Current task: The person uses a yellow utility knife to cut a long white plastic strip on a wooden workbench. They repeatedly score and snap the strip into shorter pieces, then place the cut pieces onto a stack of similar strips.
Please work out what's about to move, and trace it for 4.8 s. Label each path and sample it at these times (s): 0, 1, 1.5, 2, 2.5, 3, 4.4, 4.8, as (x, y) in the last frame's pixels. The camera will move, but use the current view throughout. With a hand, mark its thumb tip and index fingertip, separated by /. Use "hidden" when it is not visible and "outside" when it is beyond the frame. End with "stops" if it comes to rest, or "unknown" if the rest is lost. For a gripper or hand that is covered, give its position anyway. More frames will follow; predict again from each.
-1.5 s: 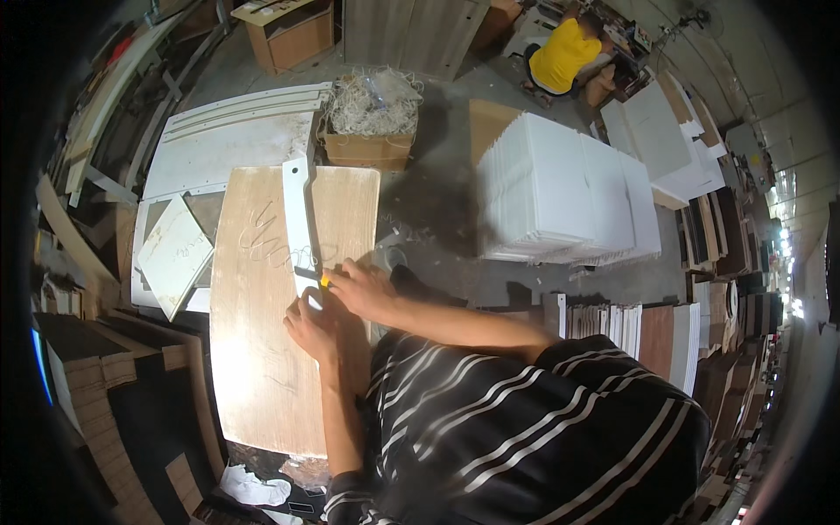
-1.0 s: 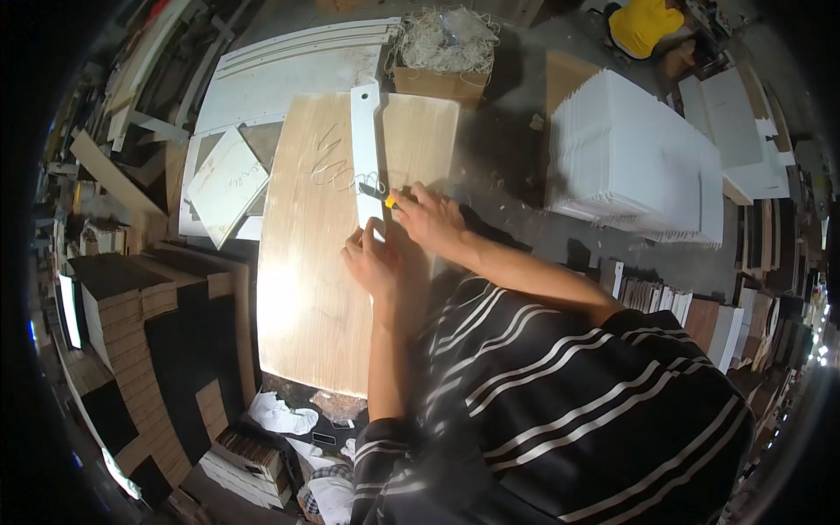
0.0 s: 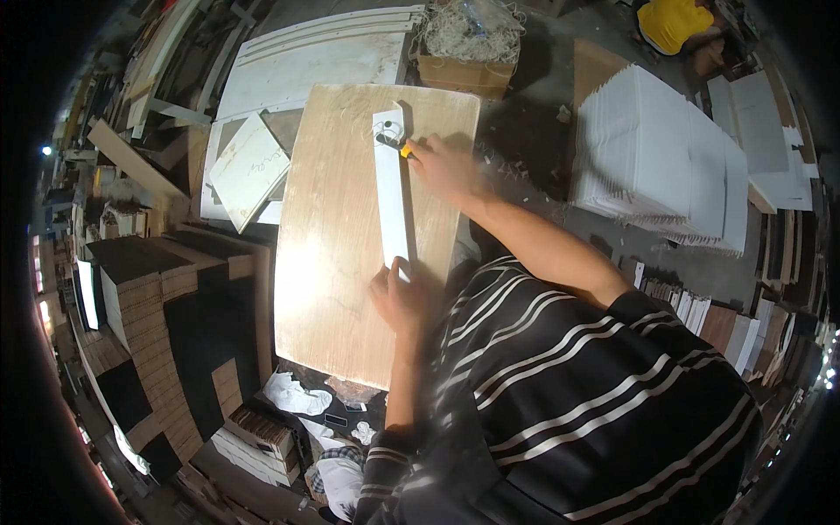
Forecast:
long white strip: (392, 214) (407, 261) (409, 268) (410, 267) (401, 242) (402, 243) (402, 227) (410, 226)
yellow utility knife: (406, 151) (410, 165) (411, 161) (415, 153) (418, 153) (420, 148) (458, 111) (511, 95)
left hand: (414, 276)/(397, 254) (402, 171)/(387, 153) (403, 169)/(392, 148) (405, 169)/(392, 144) (408, 175)/(397, 155) (406, 176)/(396, 157) (424, 172)/(427, 148) (463, 136)/(455, 111)
right hand: (413, 164)/(411, 141) (416, 178)/(412, 157) (417, 176)/(415, 154) (421, 169)/(419, 146) (427, 164)/(423, 147) (428, 158)/(426, 141) (455, 114)/(457, 114) (495, 85)/(501, 99)

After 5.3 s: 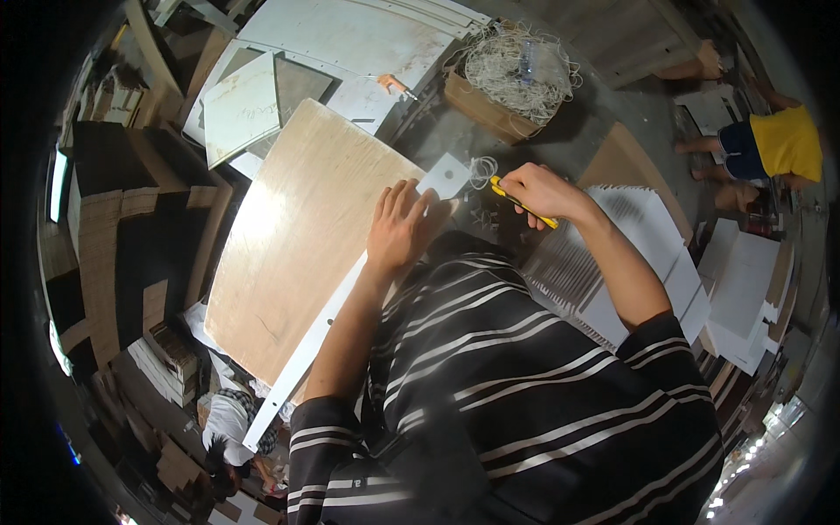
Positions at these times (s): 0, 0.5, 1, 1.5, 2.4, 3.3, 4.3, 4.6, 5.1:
long white strip: (350, 282) (353, 279) (350, 279) (350, 275) (399, 228) stops
yellow utility knife: (513, 198) (513, 198) (491, 207) (496, 202) (512, 142) (518, 165) (497, 164) (499, 166) (515, 172)
left hand: (426, 219)/(430, 189) (429, 224)/(431, 192) (428, 226)/(432, 193) (423, 220)/(429, 187) (426, 216)/(408, 178) (428, 215)/(409, 178) (426, 214)/(408, 178) (426, 213)/(410, 177) (433, 207)/(413, 172)
right hand: (505, 183)/(514, 202) (503, 183)/(514, 203) (481, 198)/(491, 212) (486, 194)/(490, 197) (503, 136)/(504, 127) (498, 150)/(487, 125) (488, 148)/(489, 133) (493, 150)/(493, 132) (494, 151)/(487, 130)

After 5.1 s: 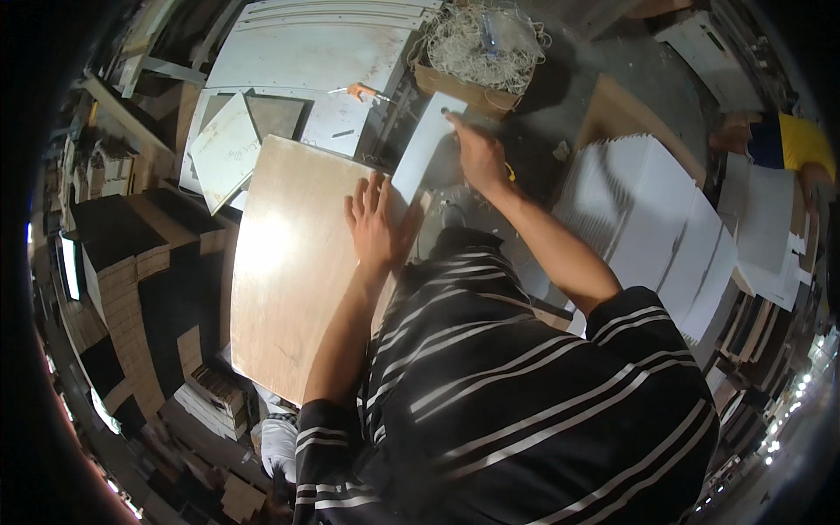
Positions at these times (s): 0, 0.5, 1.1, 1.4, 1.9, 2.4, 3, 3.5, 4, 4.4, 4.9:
long white strip: (382, 234) (392, 223) (391, 221) (391, 221) (386, 241) (385, 258) (400, 213) (400, 216) (405, 205) (403, 206) (389, 257)
yellow utility knife: (488, 151) (473, 158) (487, 161) (471, 194) (494, 118) (484, 187) (479, 205) (493, 111) (489, 123) (477, 174) (460, 246)
left hand: (413, 207)/(385, 177) (422, 201)/(395, 171) (420, 197)/(394, 169) (422, 195)/(395, 166) (400, 257)/(370, 223) (387, 285)/(362, 257) (401, 244)/(380, 213) (398, 246)/(380, 213) (405, 234)/(385, 202) (405, 241)/(381, 208) (376, 333)/(354, 309)
right hand: (462, 135)/(448, 116) (460, 143)/(455, 115) (454, 141)/(440, 115) (445, 180)/(430, 163) (480, 103)/(472, 81) (451, 179)/(425, 164) (447, 200)/(421, 181) (482, 96)/(480, 72) (471, 116)/(463, 95) (459, 156)/(443, 136) (432, 228)/(408, 215)

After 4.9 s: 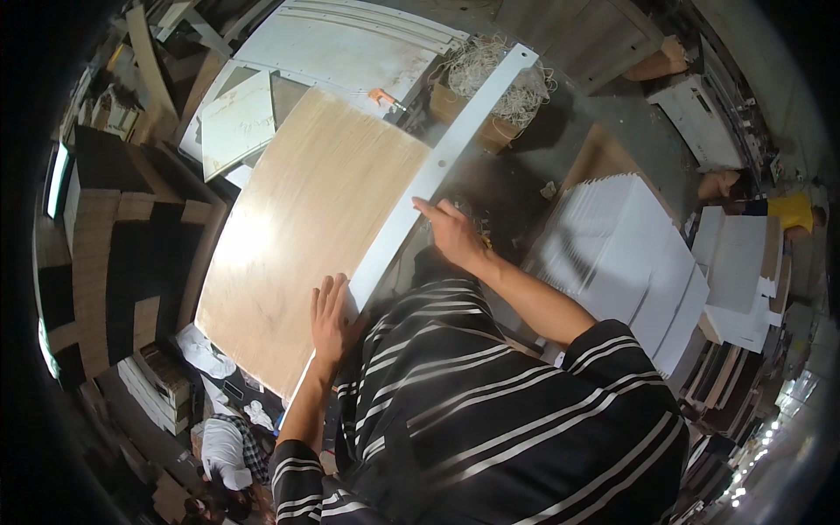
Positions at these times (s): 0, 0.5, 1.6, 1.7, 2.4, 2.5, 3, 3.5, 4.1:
long white strip: (391, 236) (388, 257) (394, 219) (394, 214) (399, 191) (398, 196) (408, 181) stops
yellow utility knife: (466, 231) (463, 209) (423, 293) (434, 281) (511, 113) (497, 131) (379, 314) (470, 155) (369, 367)
left hand: (361, 316)/(346, 282) (362, 319)/(349, 287) (335, 337)/(322, 309) (336, 333)/(324, 305) (349, 322)/(334, 291) (350, 323)/(334, 289) (353, 309)/(341, 269) (314, 367)/(298, 337) (319, 371)/(301, 339)
right hand: (441, 211)/(423, 194) (453, 194)/(444, 173) (406, 282)/(394, 258) (421, 265)/(413, 242) (502, 96)/(508, 73) (486, 118)/(489, 92) (363, 300)/(354, 277) (465, 140)/(462, 116) (342, 362)/(322, 344)

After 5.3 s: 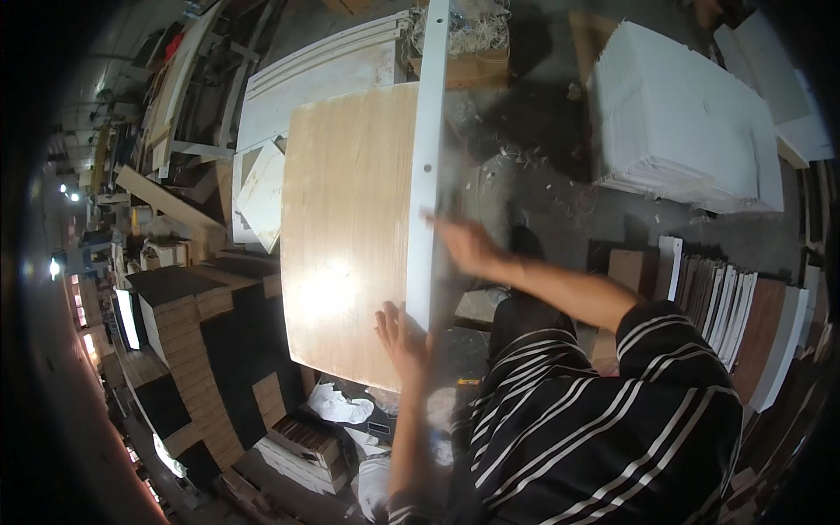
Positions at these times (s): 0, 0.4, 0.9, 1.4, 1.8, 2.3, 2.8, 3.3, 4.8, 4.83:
long white strip: (428, 125) (432, 105) (435, 134) (433, 142) (432, 157) (434, 158) (435, 156) (434, 145) (432, 160) (433, 159)
yellow utility knife: (463, 239) (468, 149) (474, 215) (477, 301) (481, 306) (489, 311) (488, 348) (486, 118) (468, 324) (469, 324)
left hand: (431, 329)/(402, 304) (436, 302)/(405, 277) (415, 313)/(409, 294) (413, 315)/(412, 291) (414, 312)/(413, 289) (419, 308)/(415, 288) (418, 310)/(416, 288) (413, 316)/(411, 290) (416, 307)/(414, 282) (415, 306)/(413, 282)
right hand: (445, 234)/(422, 215) (447, 143)/(422, 129) (456, 207)/(432, 187) (453, 296)/(426, 283) (451, 312)/(421, 313) (464, 318)/(431, 312) (467, 365)/(438, 372) (475, 112)/(463, 89) (454, 320)/(430, 310) (455, 322)/(430, 312)

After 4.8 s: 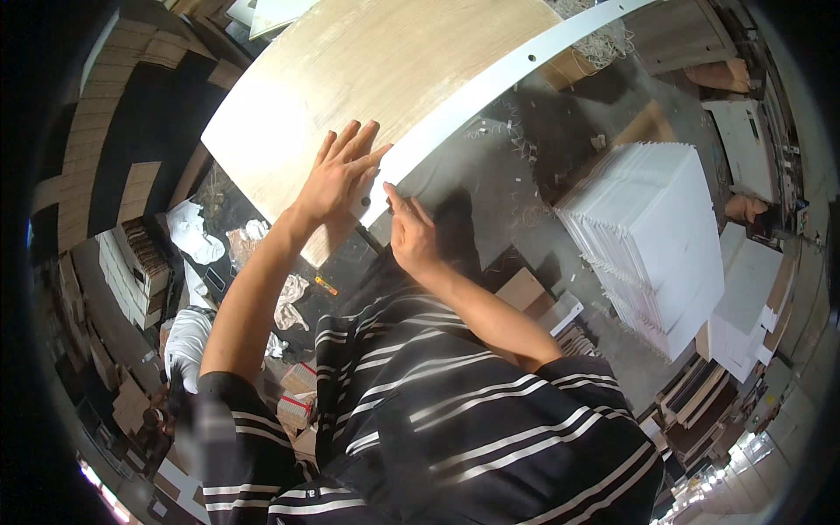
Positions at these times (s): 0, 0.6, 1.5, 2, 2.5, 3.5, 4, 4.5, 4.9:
long white strip: (512, 70) (511, 64) (478, 57) (394, 96) (420, 73) (450, 103) (473, 125) (360, 86) (325, 80)
yellow utility knife: (409, 223) (439, 253) (490, 236) (496, 232) (509, 214) (655, 152) (651, 205) (535, 246) (469, 235)
left hand: (370, 169)/(388, 145) (362, 170)/(388, 142) (307, 206)/(300, 191) (236, 236)/(223, 235) (382, 120)/(363, 86) (326, 131)/(318, 114) (351, 82)/(339, 62) (442, 200)/(433, 205) (422, 211)/(424, 215)
right hand: (395, 212)/(384, 184) (420, 248)/(404, 227) (483, 205)/(478, 196) (486, 205)/(483, 194) (498, 196)/(491, 188) (655, 126)/(645, 143) (641, 186)/(641, 194) (522, 228)/(523, 234) (459, 212)/(453, 214)

